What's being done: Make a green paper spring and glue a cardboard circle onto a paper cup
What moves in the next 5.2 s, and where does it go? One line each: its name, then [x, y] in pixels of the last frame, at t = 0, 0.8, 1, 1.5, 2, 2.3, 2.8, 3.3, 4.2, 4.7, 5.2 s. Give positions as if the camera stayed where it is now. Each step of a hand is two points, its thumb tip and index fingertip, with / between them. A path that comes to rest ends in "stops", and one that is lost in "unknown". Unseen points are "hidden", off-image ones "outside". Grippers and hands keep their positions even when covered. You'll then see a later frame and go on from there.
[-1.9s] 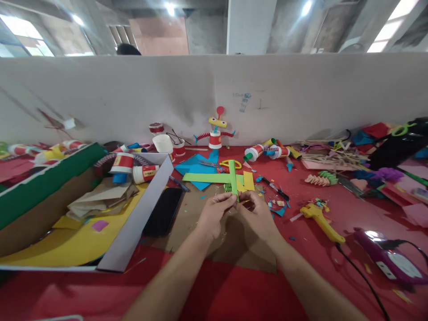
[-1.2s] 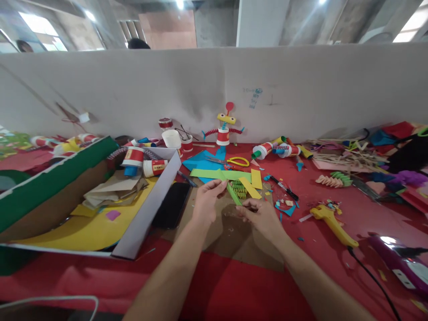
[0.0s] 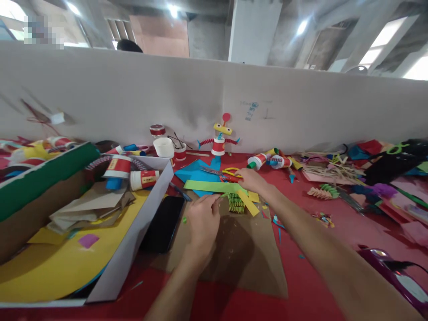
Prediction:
light green paper strip: [185, 219] [192, 217] [192, 217] [216, 215] [213, 212] [216, 211] [223, 198] [227, 193] [218, 213] [229, 227] [245, 190]
light green paper strip: hidden hidden hidden hidden hidden hidden hidden hidden [214, 221] [223, 235] [187, 196]
red and yellow handled scissors: [225, 173] [228, 163] [232, 158] [286, 194] [267, 241] [269, 242] [269, 239] [274, 238] [232, 179] [242, 180] [242, 180]
left hand: [217, 200]/[220, 197] [221, 213]/[224, 216] [221, 211]/[225, 215] [224, 197]/[223, 201] [219, 194]/[220, 197] [228, 203]/[225, 197] [230, 205]/[230, 205] [227, 196]/[226, 204] [216, 197]/[216, 197] [241, 212]/[240, 215] [220, 199]/[217, 192]
right hand: [241, 181]/[237, 179] [234, 168]/[221, 160] [237, 163]/[229, 150] [301, 190]/[263, 180] [284, 226]/[253, 237] [282, 227]/[255, 242] [283, 219]/[253, 234] [281, 215]/[256, 229] [231, 179]/[227, 172] [245, 207]/[240, 212] [263, 201]/[266, 199]

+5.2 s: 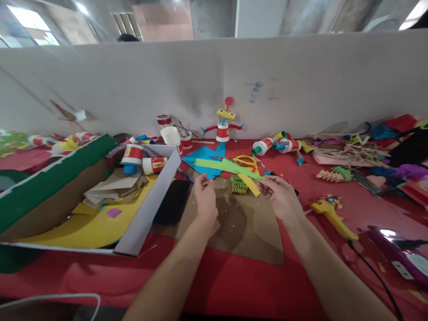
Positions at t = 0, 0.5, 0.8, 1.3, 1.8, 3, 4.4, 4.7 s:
light green paper strip: [243, 170] [229, 173] [241, 169] [250, 168] [263, 173] [236, 196] [245, 201] [245, 200]
light green paper strip: [189, 177] [225, 174] [237, 170] [228, 174] [224, 178] [204, 169] [222, 192] [222, 192]
yellow hot glue gun: [330, 215] [330, 215] [330, 215] [330, 215] [330, 215] [330, 215] [298, 238] [289, 234]
left hand: [219, 179]/[217, 173] [246, 190]/[244, 193] [245, 186]/[244, 188] [246, 190]/[242, 192] [246, 190]/[244, 189] [228, 175]/[224, 179] [256, 213]/[252, 213] [254, 214]/[251, 215]
right hand: [261, 180]/[264, 179] [242, 196]/[242, 197] [248, 193]/[247, 194] [250, 192]/[250, 192] [249, 192]/[251, 194] [247, 206]/[246, 209] [295, 247]/[289, 255] [287, 240]/[285, 253]

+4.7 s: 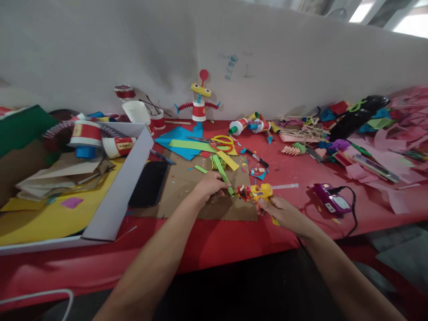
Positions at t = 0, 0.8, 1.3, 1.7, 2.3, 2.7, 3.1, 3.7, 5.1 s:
light green paper strip: [223, 175] [223, 175] [223, 176] [220, 172] [209, 176] [224, 145] [235, 144] stops
light green paper strip: [201, 169] [201, 169] [201, 169] [199, 168] [171, 146] [173, 149] [199, 155] [202, 155] [202, 159]
yellow hot glue gun: [261, 193] [260, 192] [257, 192] [271, 180] [286, 182] stops
left hand: [232, 186]/[230, 187] [231, 186]/[230, 187] [230, 186]/[228, 187] [226, 177]/[224, 179] [192, 148]/[190, 149] [194, 147]/[191, 154] [218, 156]/[214, 162] [221, 158]/[219, 161] [223, 167]/[221, 171]
right hand: [259, 200]/[258, 212] [257, 201]/[264, 212] [255, 201]/[257, 208] [269, 187]/[268, 189] [228, 182]/[227, 181] [230, 163]/[231, 161] [228, 162]/[230, 163] [227, 163]/[228, 166] [224, 164]/[226, 167]

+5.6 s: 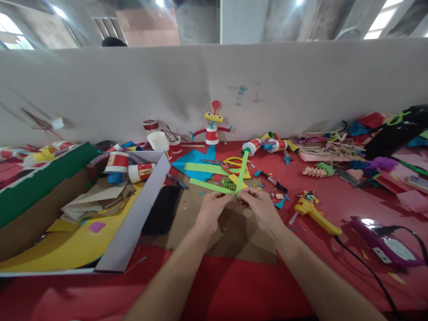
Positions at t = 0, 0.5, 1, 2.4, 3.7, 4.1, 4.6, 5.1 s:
light green paper strip: [242, 173] [244, 169] [239, 170] [256, 176] [245, 169] [248, 169] [239, 171] [230, 168]
light green paper strip: [212, 187] [214, 185] [223, 192] [224, 182] [214, 187] [214, 186] [253, 199] [262, 190]

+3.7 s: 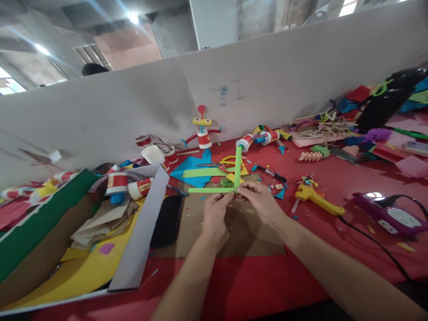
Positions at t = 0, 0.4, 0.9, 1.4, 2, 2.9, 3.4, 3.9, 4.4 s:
light green paper strip: [238, 167] [241, 166] [233, 170] [223, 169] [219, 186] [243, 171] [239, 167] [235, 169] [228, 171]
light green paper strip: [211, 190] [211, 189] [251, 195] [257, 185] [249, 175] [214, 185] [213, 188] [245, 191] [254, 196]
left hand: [236, 192]/[235, 196] [236, 195]/[235, 194] [236, 195]/[236, 197] [232, 190]/[233, 193] [229, 189]/[228, 192] [235, 192]/[235, 197] stops

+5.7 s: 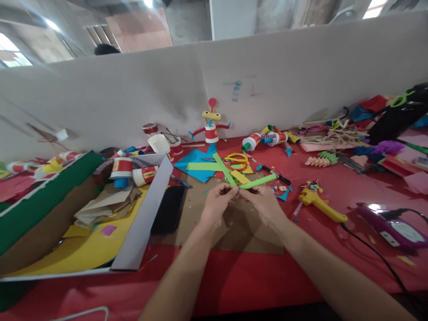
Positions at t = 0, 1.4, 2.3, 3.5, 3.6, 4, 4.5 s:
light green paper strip: [225, 170] [245, 170] [242, 168] [241, 167] [244, 166] [242, 168] [237, 169]
light green paper strip: [258, 182] [219, 185] [218, 186] [217, 187] [219, 185] [232, 188] [259, 191]

